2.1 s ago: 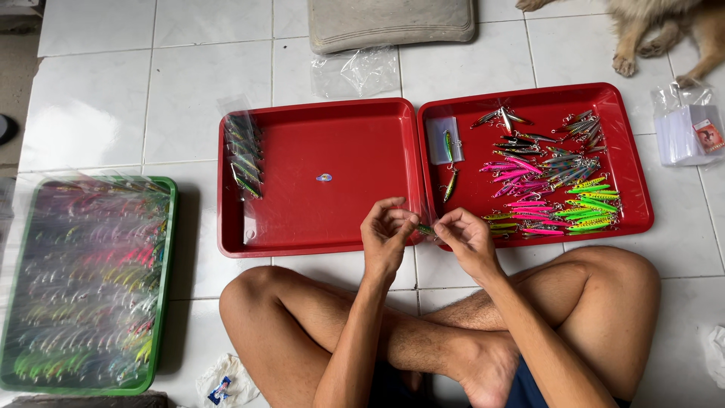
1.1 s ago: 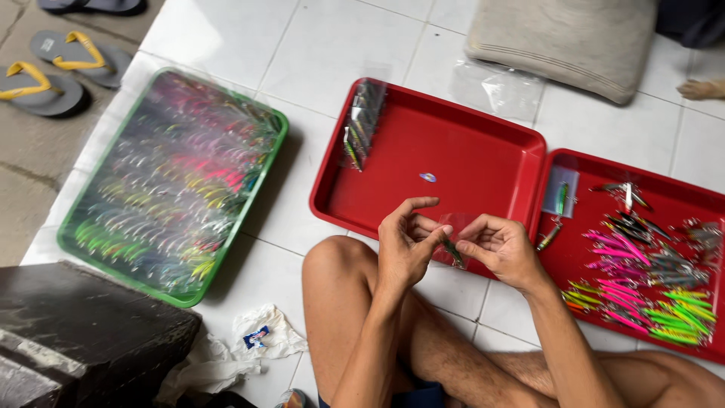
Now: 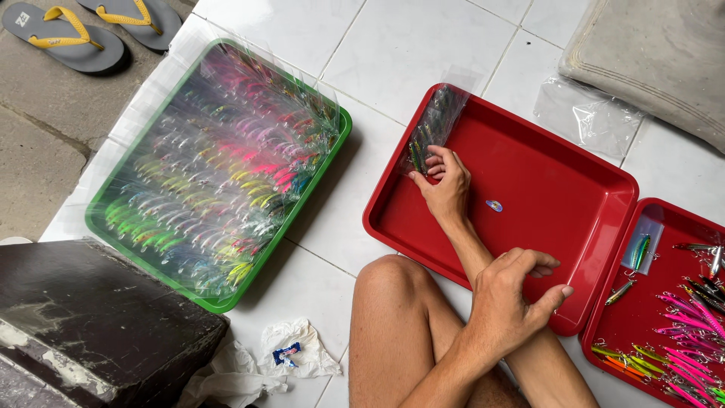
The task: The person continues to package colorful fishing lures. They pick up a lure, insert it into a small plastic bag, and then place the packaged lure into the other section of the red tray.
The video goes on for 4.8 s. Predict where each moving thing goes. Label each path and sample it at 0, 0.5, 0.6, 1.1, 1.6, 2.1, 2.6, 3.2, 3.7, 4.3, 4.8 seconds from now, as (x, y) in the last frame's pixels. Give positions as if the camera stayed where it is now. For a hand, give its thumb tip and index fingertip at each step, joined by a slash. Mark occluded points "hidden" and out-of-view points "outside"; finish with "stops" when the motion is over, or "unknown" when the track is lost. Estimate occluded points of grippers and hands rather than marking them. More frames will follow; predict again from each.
green and silver fishing lure: (641, 252) (641, 252) (641, 252) (645, 249) (649, 245) (682, 286) (687, 277) (701, 277) outside outside (718, 319)
small stack of clear plastic bags: (642, 243) (642, 243) (642, 243) (642, 243) (642, 243) (642, 243) (656, 254) (641, 235) (645, 240) stops
left hand: (568, 287)/(552, 264) (574, 289)/(557, 266) (573, 286)/(557, 265) (532, 257)/(524, 237) (652, 318)/(630, 308) (655, 328)/(634, 316) (666, 309)/(675, 299) (656, 263)/(663, 256) (664, 249)/(667, 224) (670, 244)/(680, 206) (678, 233)/(674, 215)
right hand: (411, 173)/(427, 150) (412, 183)/(443, 148) (412, 186)/(447, 149) (684, 232)/(679, 225) (645, 258)/(663, 249) (688, 298)/(696, 289) (690, 290)/(696, 279) (705, 288)/(715, 277) outside outside outside

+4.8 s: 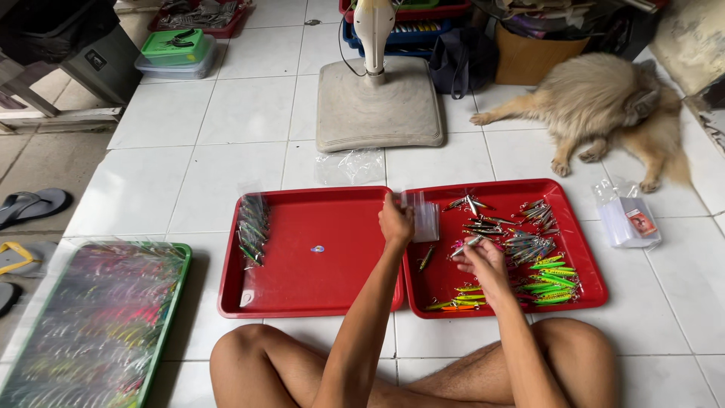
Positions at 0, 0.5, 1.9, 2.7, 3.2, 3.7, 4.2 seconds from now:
green and silver fishing lure: (467, 246) (467, 242) (430, 288) (428, 294) (427, 297) (423, 300) (419, 314)
small clear plastic bag: (410, 204) (413, 224) (418, 306) (421, 309) (424, 307) (420, 310) (416, 314)
left hand: (411, 210)/(402, 201) (404, 222)/(406, 223) (421, 317)/(410, 303) (424, 318)/(418, 305) (422, 307)/(424, 301) (432, 322)/(422, 300) (430, 323)/(418, 297)
right hand: (466, 248)/(465, 241) (466, 245)/(464, 237) (432, 288)/(436, 273) (426, 296)/(423, 279) (427, 297)/(423, 281) (422, 296)/(418, 281) (417, 297)/(418, 296)

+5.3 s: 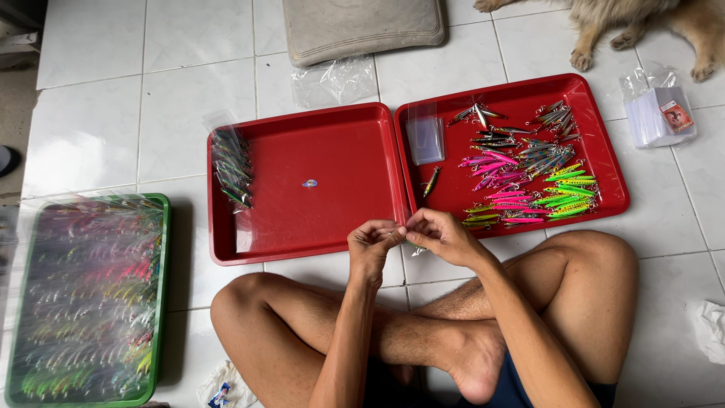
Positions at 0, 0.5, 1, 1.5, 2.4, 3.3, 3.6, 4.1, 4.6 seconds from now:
green and silver fishing lure: (417, 241) (408, 235) (345, 238) (295, 222) (305, 224) (318, 239) (309, 232) (301, 240) (291, 238)
small clear plastic bag: (412, 236) (401, 229) (344, 227) (299, 210) (308, 215) (314, 229) (308, 233) (302, 235) (291, 228)
left hand: (407, 228)/(396, 222) (403, 229)/(389, 218) (325, 225)/(318, 212) (278, 226)/(259, 204) (323, 238)/(310, 222) (327, 242)/(321, 238) (313, 227)/(315, 231) (305, 225)/(299, 227) (289, 222)/(281, 222)
right hand: (405, 236)/(405, 229) (407, 228)/(402, 225) (357, 231)/(356, 225) (314, 210)/(312, 208) (299, 217)/(298, 205) (297, 234)/(294, 221) (290, 216)/(287, 209) (300, 219)/(298, 210) (300, 230)/(301, 224)

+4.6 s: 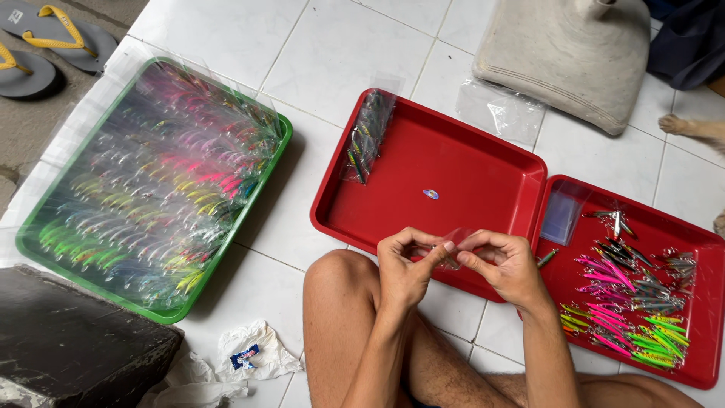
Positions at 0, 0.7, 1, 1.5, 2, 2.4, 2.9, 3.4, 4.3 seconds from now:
green and silver fishing lure: (446, 260) (346, 179) (351, 173) (350, 172) (375, 190) (467, 263) (503, 295) (530, 315) (541, 308)
small clear plastic bag: (452, 249) (353, 171) (355, 166) (357, 163) (380, 181) (476, 249) (511, 280) (534, 313) (548, 302)
left hand: (466, 247)/(452, 240) (344, 214)/(329, 212) (338, 216)/(328, 213) (343, 217)/(335, 214) (341, 208)/(335, 208) (481, 258)/(467, 239) (515, 285)/(501, 269) (537, 322)/(527, 299) (538, 309)/(526, 279)
right hand: (454, 255)/(457, 248) (349, 181)/(360, 165) (355, 168)/(365, 163) (347, 186)/(366, 156) (379, 204)/(386, 192) (486, 259)/(482, 257) (504, 316)/(508, 296) (560, 309)/(565, 294) (576, 310)/(583, 305)

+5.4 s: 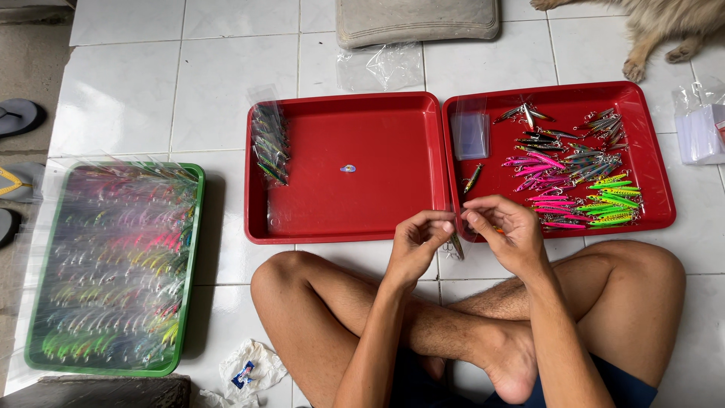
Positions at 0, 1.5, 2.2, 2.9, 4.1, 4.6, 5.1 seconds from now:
green and silver fishing lure: (455, 243) (308, 181) (266, 180) (270, 186) stops
olive and silver fishing lure: (472, 178) (472, 178) (472, 178) (472, 178) (476, 189) (502, 202) (510, 206)
small clear plastic bag: (453, 232) (310, 173) (270, 173) (272, 180) stops
small clear plastic bag: hidden hidden hidden hidden (428, 211) (451, 232) (459, 228)
left hand: (455, 223)/(453, 214) (253, 229)/(258, 226) (282, 210)/(288, 214) (306, 210)/(309, 214) (434, 209)/(435, 208) (461, 236)/(450, 227) (458, 235)/(457, 227)
right hand: (468, 214)/(467, 206) (301, 175)/(303, 169) (259, 190)/(260, 155) (377, 161)/(378, 157) (479, 193)/(479, 189) (510, 201)/(506, 181) (521, 210)/(525, 194)

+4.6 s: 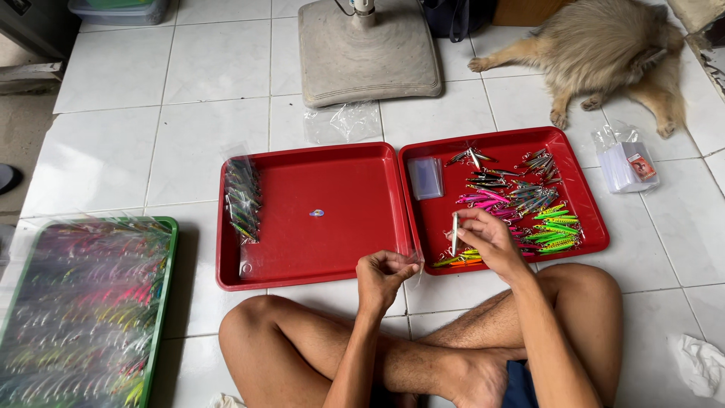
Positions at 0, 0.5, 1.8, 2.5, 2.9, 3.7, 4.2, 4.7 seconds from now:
olive and silver fishing lure: (454, 235) (456, 239) (438, 247) (432, 259) (429, 262) (426, 257) (424, 270) (419, 294)
small clear plastic bag: (410, 265) (415, 261) (422, 266) (423, 267) (421, 267) (419, 271) (420, 273) (418, 294)
left hand: (419, 268)/(409, 261) (415, 267)/(413, 259) (420, 275)/(414, 263) (426, 280)/(422, 263) (426, 278)/(422, 262) (435, 280)/(428, 261) (439, 290)/(429, 268) (436, 288)/(426, 266)
right hand: (458, 233)/(454, 216) (463, 240)/(466, 226) (443, 248)/(444, 236) (438, 259)/(436, 247) (434, 262)/(433, 251) (427, 255)/(420, 238) (419, 257)/(412, 249) (406, 268)/(412, 279)

